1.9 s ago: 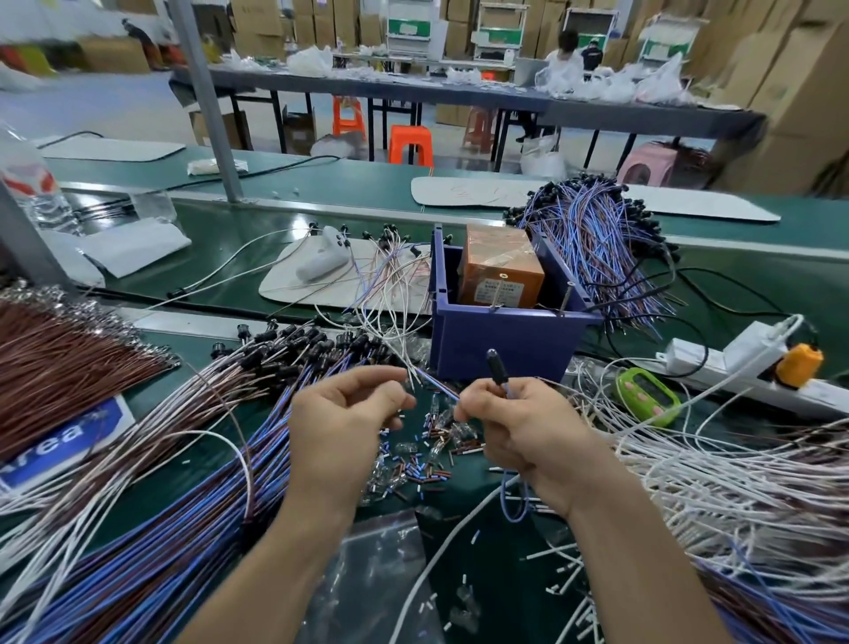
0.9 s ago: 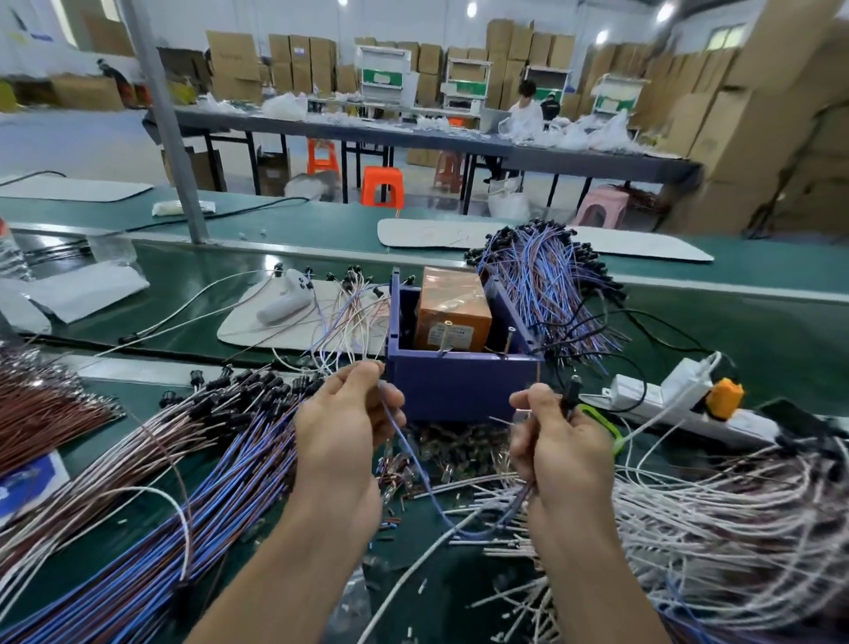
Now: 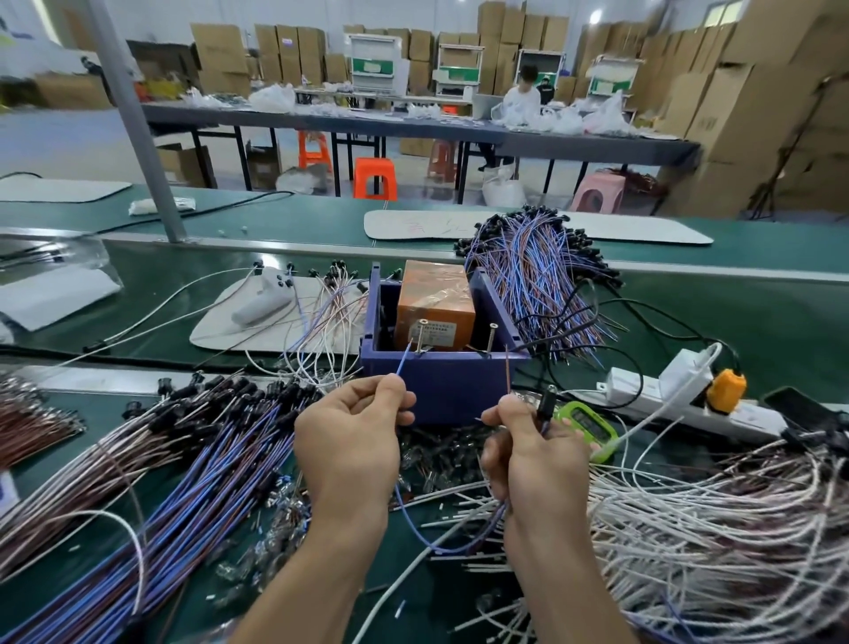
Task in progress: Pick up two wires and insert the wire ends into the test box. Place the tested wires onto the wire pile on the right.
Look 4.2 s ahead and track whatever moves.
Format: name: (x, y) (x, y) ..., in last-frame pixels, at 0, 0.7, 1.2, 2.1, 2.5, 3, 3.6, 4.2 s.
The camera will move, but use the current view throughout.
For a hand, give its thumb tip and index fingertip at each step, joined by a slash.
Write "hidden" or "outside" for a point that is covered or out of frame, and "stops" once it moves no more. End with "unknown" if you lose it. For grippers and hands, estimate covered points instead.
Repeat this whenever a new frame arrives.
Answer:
blue and brown wire pair with black socket: (448, 551) (453, 550) (451, 545) (451, 552) (451, 553) outside outside outside
left hand: (396, 377)/(405, 371) (397, 381)/(407, 390) (389, 379)/(396, 387) (399, 381)/(407, 388) (391, 382)/(403, 391) (446, 411)/(480, 410) (553, 477)/(558, 507) outside
right hand: (507, 396)/(484, 424) (510, 399)/(489, 421) (505, 396)/(483, 420) (492, 398)/(471, 418) (508, 400)/(487, 420) (464, 445)/(448, 488) (725, 508)/(677, 570) outside

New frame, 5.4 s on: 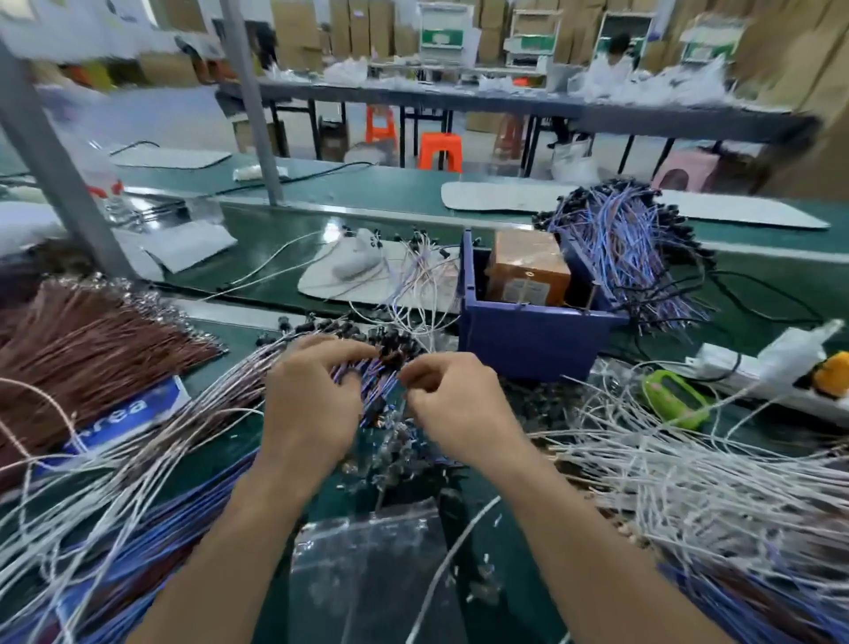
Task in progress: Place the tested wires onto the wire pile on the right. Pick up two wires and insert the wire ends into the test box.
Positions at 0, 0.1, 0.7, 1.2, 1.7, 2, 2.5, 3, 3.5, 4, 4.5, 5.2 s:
blue and brown wire pair with black socket: hidden hidden hidden (366, 384) (454, 387) (504, 419) (532, 578) (549, 549) (529, 554) (524, 509) (523, 475) (536, 478)
left hand: (351, 376)/(378, 348) (348, 377)/(354, 350) (354, 386)/(358, 380) (351, 354)/(353, 353) (418, 403)/(428, 403) (396, 408)/(395, 401) (462, 438)/(454, 431) (439, 409)/(434, 418) (447, 413)/(454, 399) (506, 368)/(512, 367) (500, 330)/(514, 343) (516, 340)/(525, 350)
right hand: (418, 391)/(395, 382) (404, 389)/(377, 371) (405, 373)/(374, 350) (405, 364)/(410, 353) (534, 325)/(502, 316) (616, 334)/(584, 362) (461, 416)/(443, 434) (468, 412)/(467, 451) (467, 407)/(470, 438) (518, 350)/(488, 382) (609, 347)/(568, 374) (615, 346)/(578, 366)

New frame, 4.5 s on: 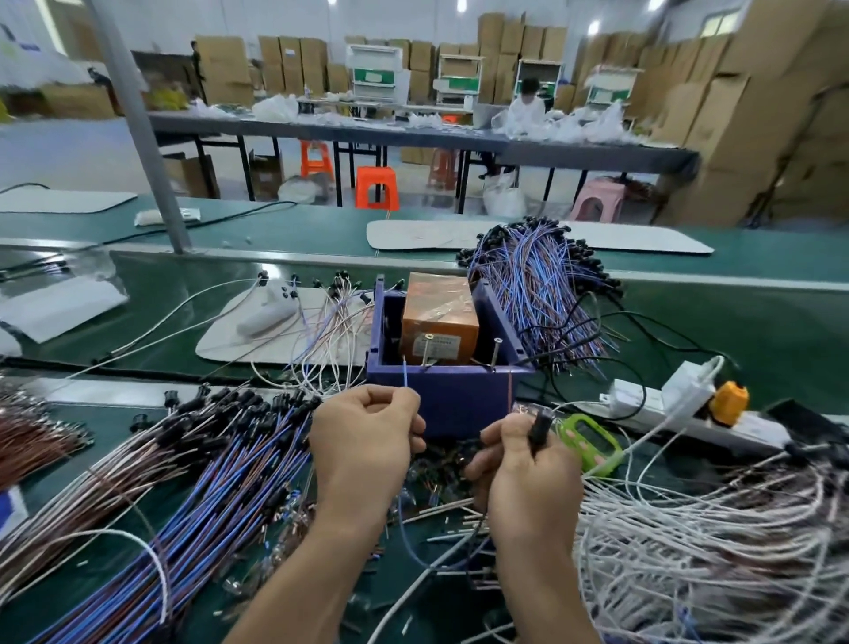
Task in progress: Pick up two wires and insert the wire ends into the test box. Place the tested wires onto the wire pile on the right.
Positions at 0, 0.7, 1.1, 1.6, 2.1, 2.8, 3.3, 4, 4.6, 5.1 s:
blue and brown wire pair with black socket: (435, 567) (451, 569) (454, 566) (446, 567) (431, 595) outside outside hidden hidden hidden
left hand: (408, 397)/(420, 412) (426, 406)/(434, 418) (424, 404)/(434, 416) (425, 400)/(437, 404) (477, 393)/(471, 429) (630, 573)/(630, 601) outside outside (361, 454)/(346, 500) (250, 460)/(257, 441)
right hand: (518, 408)/(480, 441) (524, 405)/(489, 430) (518, 394)/(490, 404) (501, 407)/(473, 422) (462, 408)/(453, 458) outside outside (819, 567)/(828, 532) (409, 462)/(405, 464) (324, 502)/(281, 461)

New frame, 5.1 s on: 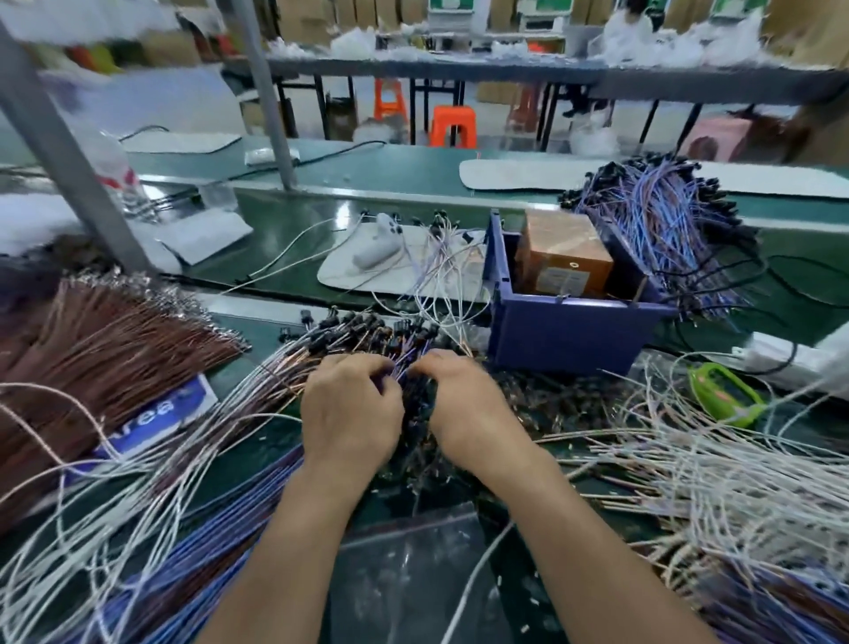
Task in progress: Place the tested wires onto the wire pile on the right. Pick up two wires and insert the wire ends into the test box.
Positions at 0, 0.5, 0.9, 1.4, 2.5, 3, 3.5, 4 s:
blue and brown wire pair with black socket: hidden hidden (501, 376) (543, 413) (585, 571) (574, 563) (578, 561) (583, 457)
left hand: (384, 373)/(388, 358) (404, 365)/(402, 351) (478, 382)/(489, 392) (474, 425)/(485, 413) (491, 401)/(489, 397) (494, 398)/(505, 385) (533, 421)/(544, 415) (511, 306)/(541, 323)
right hand: (449, 416)/(408, 378) (445, 370)/(433, 363) (524, 371)/(534, 364) (680, 369)/(669, 402) (529, 444)/(525, 453) (551, 425)/(548, 434) (535, 431)/(539, 454) (644, 368)/(644, 381)

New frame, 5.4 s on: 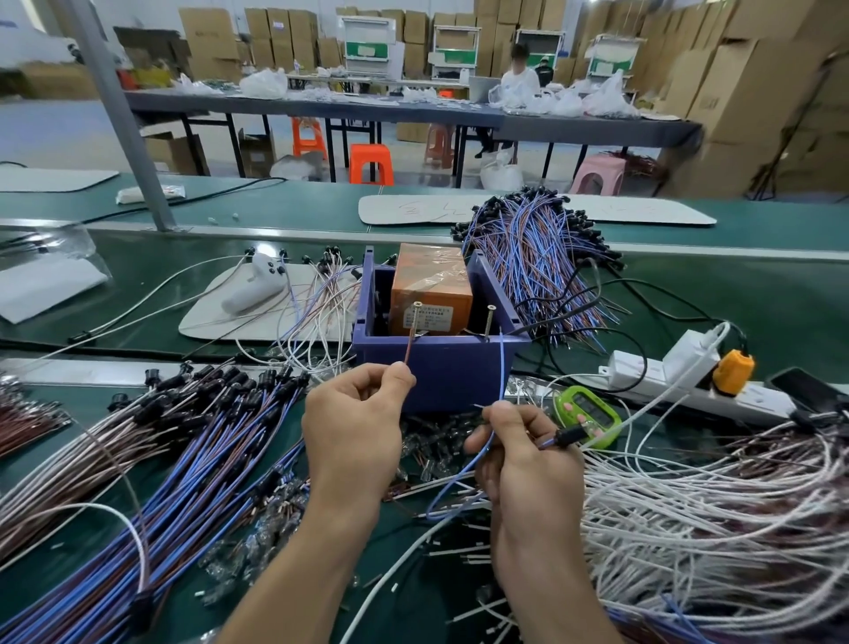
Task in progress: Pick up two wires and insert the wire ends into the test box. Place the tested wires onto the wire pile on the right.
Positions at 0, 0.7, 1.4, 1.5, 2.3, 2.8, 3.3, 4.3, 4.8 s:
blue and brown wire pair with black socket: (438, 507) (438, 510) (441, 549) (407, 549) outside hidden hidden hidden hidden
left hand: (402, 359)/(411, 377) (406, 363)/(415, 375) (466, 402)/(457, 412) (421, 371)/(414, 398) outside outside outside outside outside/(736, 619)
right hand: (494, 406)/(486, 423) (487, 403)/(475, 415) (450, 413)/(439, 432) (462, 406)/(448, 427) outside outside outside outside outside

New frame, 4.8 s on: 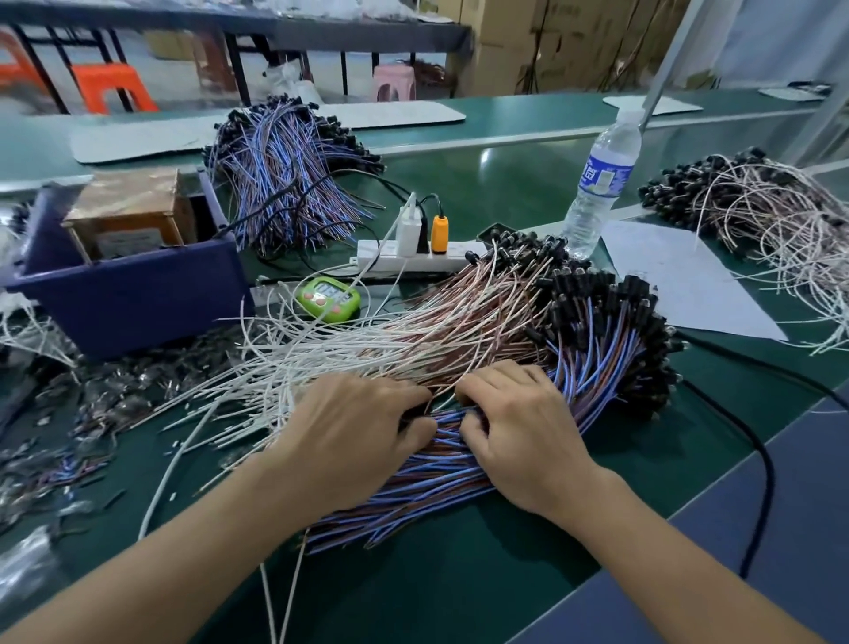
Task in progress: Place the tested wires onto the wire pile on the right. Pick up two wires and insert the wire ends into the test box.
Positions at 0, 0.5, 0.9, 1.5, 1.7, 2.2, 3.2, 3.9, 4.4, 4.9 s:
blue and brown wire pair with black socket: hidden hidden hidden hidden hidden outside (98, 415) (81, 560) (2, 480) (156, 468)
left hand: (438, 408)/(424, 398) (391, 397)/(402, 377) (215, 415)/(232, 398) outside outside outside (82, 495)/(64, 449) (7, 479)/(30, 477) (32, 471)/(2, 460) outside
right hand: (470, 409)/(464, 405) (458, 393)/(457, 411) (240, 409)/(227, 419) (36, 438)/outside (10, 433)/outside (10, 352)/(1, 347) (245, 259)/(193, 280) outside (32, 483)/(13, 469) (93, 427)/(97, 444)

